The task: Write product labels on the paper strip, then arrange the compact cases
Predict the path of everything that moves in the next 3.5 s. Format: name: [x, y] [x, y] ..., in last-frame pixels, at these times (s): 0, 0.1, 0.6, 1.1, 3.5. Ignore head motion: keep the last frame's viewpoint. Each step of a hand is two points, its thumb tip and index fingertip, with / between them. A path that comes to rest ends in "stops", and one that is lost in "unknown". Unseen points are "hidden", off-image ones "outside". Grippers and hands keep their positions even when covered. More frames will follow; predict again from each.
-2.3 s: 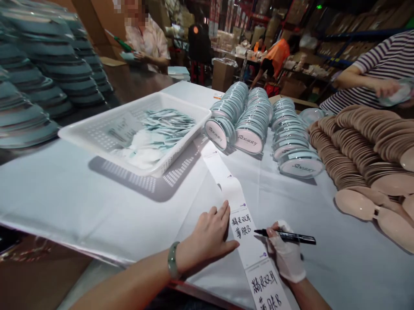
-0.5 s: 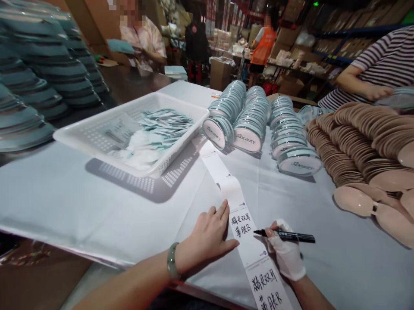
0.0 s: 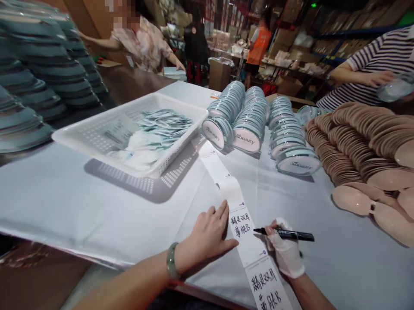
black marker pen: [285, 233] [285, 233] [285, 234] [285, 233] [324, 253]
long white paper label strip: [242, 224] [242, 225] [242, 225] [242, 225] [234, 231]
left hand: [235, 242]/[229, 206] [235, 242]/[228, 206] [235, 242]/[229, 207] [235, 242]/[229, 206] [223, 221]/[215, 216]
right hand: [266, 224]/[273, 230] [266, 224]/[273, 230] [266, 225]/[273, 230] [266, 224]/[273, 229] [323, 250]/[311, 240]

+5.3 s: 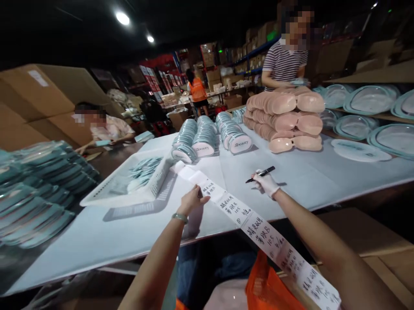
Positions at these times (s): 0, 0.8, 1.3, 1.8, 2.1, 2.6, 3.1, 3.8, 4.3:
black marker pen: hidden [229, 170] [222, 167] [222, 157] [222, 181] [227, 183] [230, 171] stops
long white paper label strip: [223, 200] [212, 187] [212, 188] [211, 187] [211, 188] [210, 188] [211, 189] [216, 190] [215, 190]
left hand: [208, 197]/[202, 192] [210, 198]/[202, 182] [212, 200]/[202, 183] [211, 200]/[202, 182] [210, 198]/[202, 183] [211, 198]/[201, 183] [211, 200]/[202, 185] [212, 199]/[212, 194] [203, 190]/[199, 181]

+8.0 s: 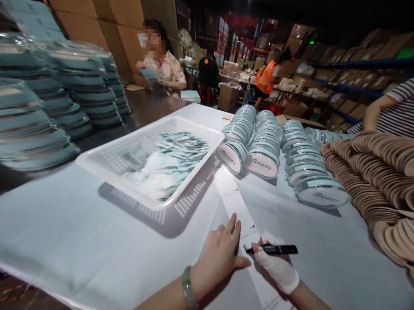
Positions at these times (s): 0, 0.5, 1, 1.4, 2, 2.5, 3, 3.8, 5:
black marker pen: [272, 250] [273, 247] [276, 248] [274, 248] [275, 249] [279, 245] [277, 246] [278, 247] [285, 245]
right hand: [251, 241]/[259, 251] [254, 237]/[259, 247] [254, 237]/[261, 248] [254, 238]/[262, 249] [255, 239]/[264, 251] [257, 236]/[266, 246] [256, 237]/[264, 245] [256, 238]/[266, 248] [263, 237]/[273, 247]

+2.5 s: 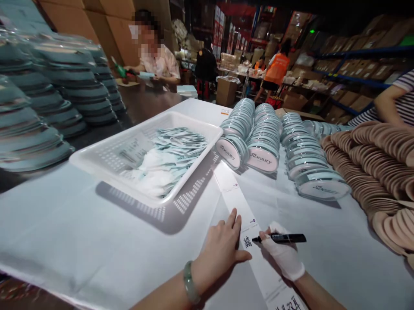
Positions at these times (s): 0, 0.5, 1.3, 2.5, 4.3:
black marker pen: [280, 239] [279, 239] [279, 240] [286, 238] [291, 235]
right hand: [258, 230]/[267, 239] [258, 231]/[265, 239] [257, 232]/[267, 241] [264, 231]/[274, 241] [270, 231]/[278, 239]

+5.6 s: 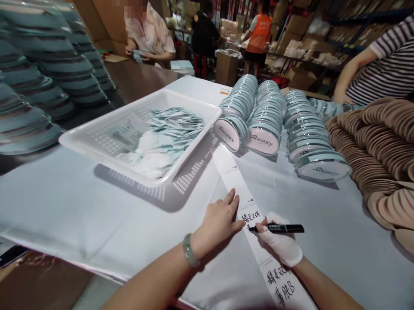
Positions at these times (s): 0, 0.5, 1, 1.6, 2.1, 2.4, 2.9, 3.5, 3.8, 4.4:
black marker pen: [278, 228] [278, 229] [279, 229] [279, 230] [279, 231] [280, 232] [283, 228] [284, 228] stops
right hand: [255, 220]/[260, 230] [256, 221]/[264, 233] [257, 221]/[265, 232] [257, 222]/[265, 233] [257, 222]/[268, 235] [257, 224]/[267, 235] [259, 219]/[271, 230] [261, 219]/[271, 230] [263, 216]/[271, 227] [263, 217]/[276, 228]

